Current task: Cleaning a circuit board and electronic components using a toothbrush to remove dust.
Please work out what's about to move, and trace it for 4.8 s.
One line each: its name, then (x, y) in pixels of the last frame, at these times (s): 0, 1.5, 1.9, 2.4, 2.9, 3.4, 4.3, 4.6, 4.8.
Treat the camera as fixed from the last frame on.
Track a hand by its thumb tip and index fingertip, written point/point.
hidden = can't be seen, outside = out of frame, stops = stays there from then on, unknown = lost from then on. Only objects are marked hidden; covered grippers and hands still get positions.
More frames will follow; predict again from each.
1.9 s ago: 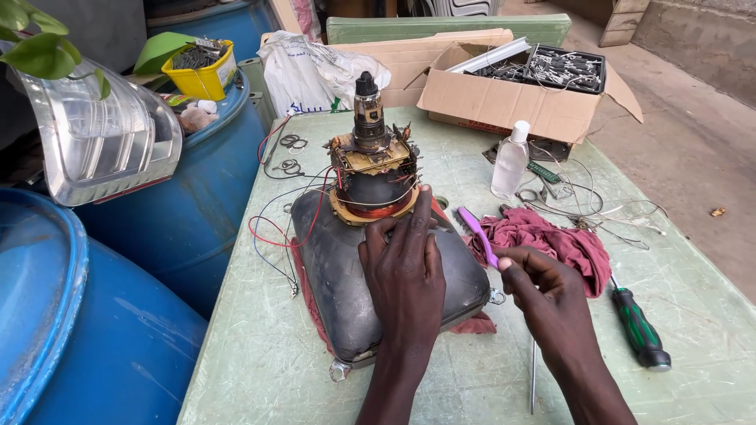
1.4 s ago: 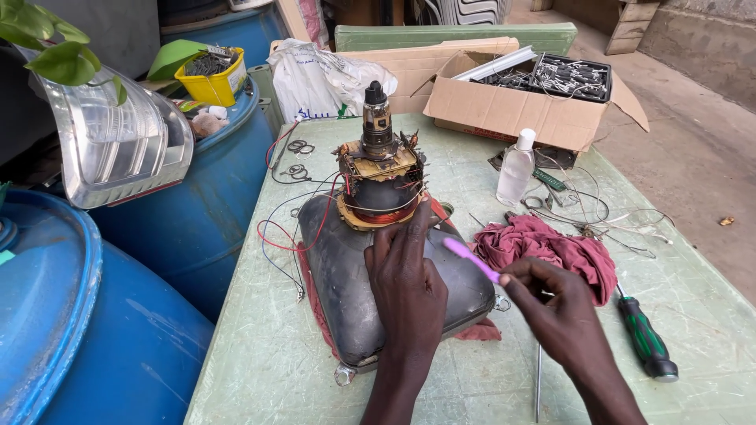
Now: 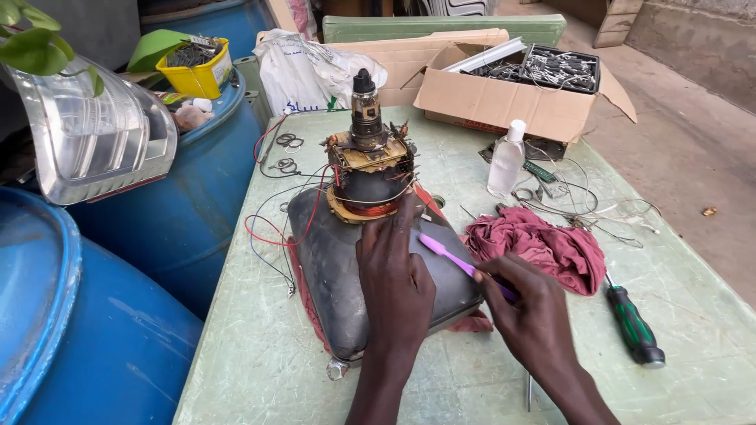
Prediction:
purple toothbrush: (458, 262) (459, 246) (474, 183) (446, 225) (452, 214) (490, 212) (433, 202) (444, 207) (451, 213)
left hand: (404, 265)/(412, 193) (405, 265)/(407, 192) (399, 266)/(386, 191) (397, 259)/(411, 230) (396, 261)/(407, 230) (435, 219)/(416, 189) (436, 237)/(441, 232) stops
right hand: (478, 277)/(476, 278) (478, 265)/(476, 279) (488, 209)/(460, 223) (464, 229)/(461, 235) (469, 211)/(462, 209) (502, 218)/(492, 223) (454, 194)/(446, 188) (463, 206)/(453, 200) (470, 214)/(461, 209)

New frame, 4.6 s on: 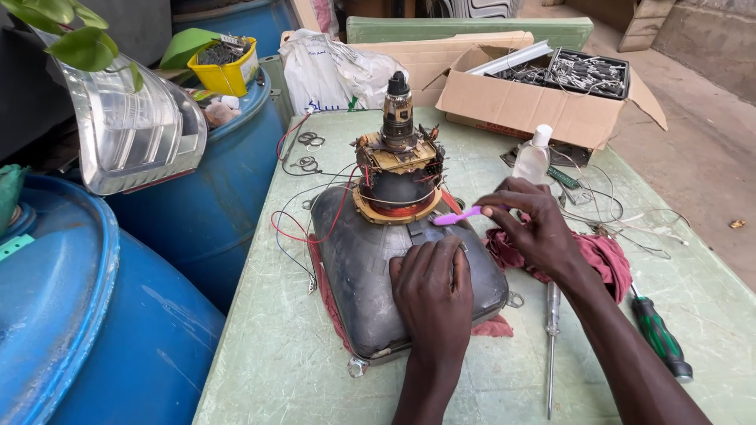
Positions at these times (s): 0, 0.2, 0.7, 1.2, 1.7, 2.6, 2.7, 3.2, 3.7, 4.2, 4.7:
purple toothbrush: (464, 215) (470, 221) (507, 196) (443, 194) (448, 188) (456, 186) (457, 183) (463, 188) (485, 231) (481, 204) (484, 202)
right hand: (484, 215)/(474, 209) (490, 223)/(480, 218) (493, 223)/(498, 238) (436, 214)/(439, 220) (443, 211)/(438, 212) (444, 212)/(438, 209) (443, 210)/(436, 208) (447, 214)/(442, 212) (490, 223)/(501, 246) (485, 197)/(495, 207) (495, 193)/(504, 213)

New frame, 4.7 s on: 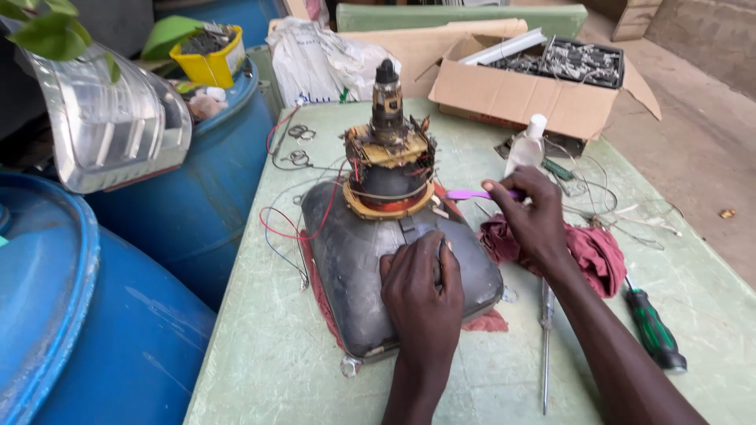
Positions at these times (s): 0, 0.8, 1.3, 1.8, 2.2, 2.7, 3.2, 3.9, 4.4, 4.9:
purple toothbrush: (477, 195) (491, 175) (456, 172) (453, 176) (455, 184) (473, 209) (459, 290) (478, 308) (480, 314) (478, 314)
CRT picture tube with yoke and circuit board: (391, 227) (391, 227) (391, 227) (391, 227) (391, 227) (389, 234) (379, 237) stops
left hand: (442, 244)/(445, 236) (418, 240)/(404, 205) (415, 240)/(403, 207) (414, 242)/(404, 211) (412, 245)/(402, 213) (378, 264)/(366, 231) (311, 230)/(329, 224) (389, 230)/(347, 184) (381, 235)/(341, 182) (403, 237)/(343, 175)
right hand: (488, 185)/(498, 206) (437, 217)/(446, 226) (425, 214)/(442, 224) (425, 207)/(438, 227) (425, 222)/(440, 231) (468, 233)/(455, 218) (452, 317)/(439, 294) (458, 331)/(446, 348) (461, 338)/(451, 357) (470, 339)/(443, 332)

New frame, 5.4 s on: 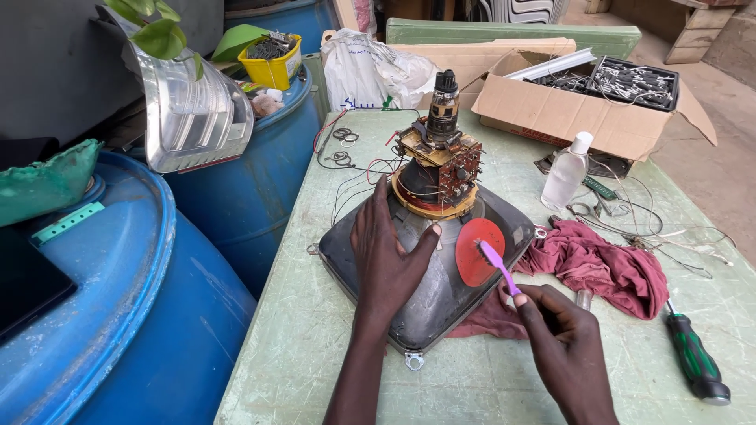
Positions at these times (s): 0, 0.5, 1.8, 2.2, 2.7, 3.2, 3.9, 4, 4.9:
purple toothbrush: (504, 273) (484, 232) (501, 263) (480, 252) (468, 245) (489, 251) (499, 211) (495, 212) (514, 210)
left hand: (432, 233)/(383, 176) (425, 249)/(413, 225) (446, 262)/(433, 224) (444, 261)/(432, 223) (441, 260)/(431, 223) (441, 259)/(431, 223) (447, 257)/(436, 222) (447, 258)/(437, 222) (447, 262)/(410, 219)
right hand: (516, 299)/(502, 293) (449, 252)/(439, 228) (519, 266)/(511, 267) (498, 266)/(501, 270) (490, 264)/(493, 277) (514, 251)/(511, 243) (510, 204)/(502, 201) (507, 207)/(497, 202) (523, 214)/(528, 210)

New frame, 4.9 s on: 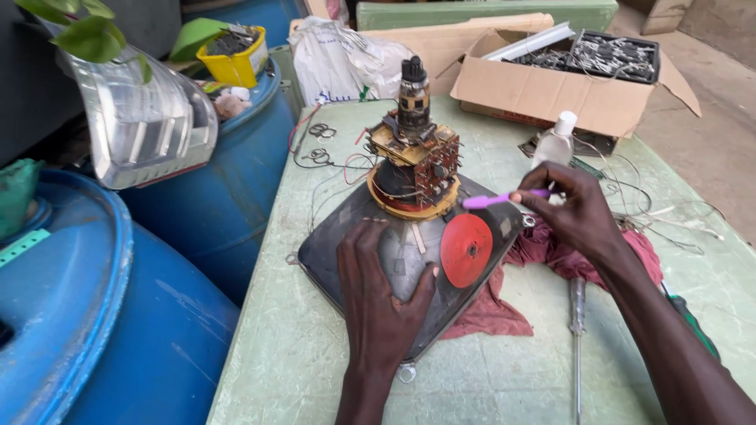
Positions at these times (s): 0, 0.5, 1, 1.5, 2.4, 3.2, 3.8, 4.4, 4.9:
purple toothbrush: (499, 199) (491, 248) (491, 232) (492, 229) (515, 227) (499, 219) (504, 233) (480, 221) (520, 185)
left hand: (430, 263)/(387, 221) (430, 263)/(383, 228) (472, 372)/(502, 332) (560, 272)/(572, 257) outside (445, 321)/(391, 257) (365, 316)/(356, 239) (379, 290)/(344, 231) (395, 286)/(353, 224)
right hand: (508, 203)/(513, 199) (505, 246)/(501, 244) (506, 237)/(514, 241) (507, 234)/(514, 240) (525, 231)/(526, 232) (512, 225)/(514, 229) (518, 232)/(521, 235) (494, 223)/(494, 223) (486, 227)/(486, 226)

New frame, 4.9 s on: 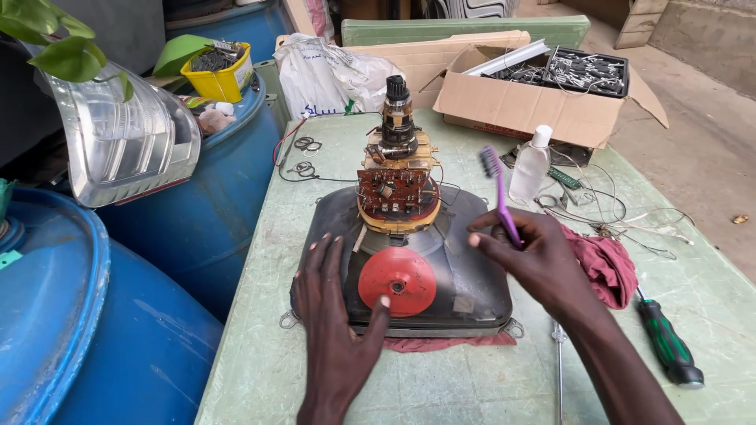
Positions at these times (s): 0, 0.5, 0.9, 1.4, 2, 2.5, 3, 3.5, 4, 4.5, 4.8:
purple toothbrush: (501, 198) (444, 197) (475, 190) (434, 196) (458, 183) (462, 196) (485, 198) (482, 251) (482, 227) (488, 222) (474, 219)
left hand: (382, 301)/(339, 240) (428, 287)/(376, 229) (426, 289)/(380, 230) (427, 289)/(383, 232) (427, 289)/(385, 230) (443, 293)/(432, 254) (451, 255)/(444, 208) (443, 262)/(435, 207) (442, 264)/(436, 205) (447, 260)/(436, 207) (446, 256)/(435, 209)
right hand: (470, 240)/(470, 239) (435, 225)/(434, 230) (463, 224)/(454, 227) (439, 227)/(440, 233) (451, 232)/(461, 232) (453, 238)/(461, 237) (490, 229)/(484, 237) (500, 251)/(492, 250) (497, 224)/(487, 221) (503, 224)/(498, 225) (492, 221)/(489, 221)

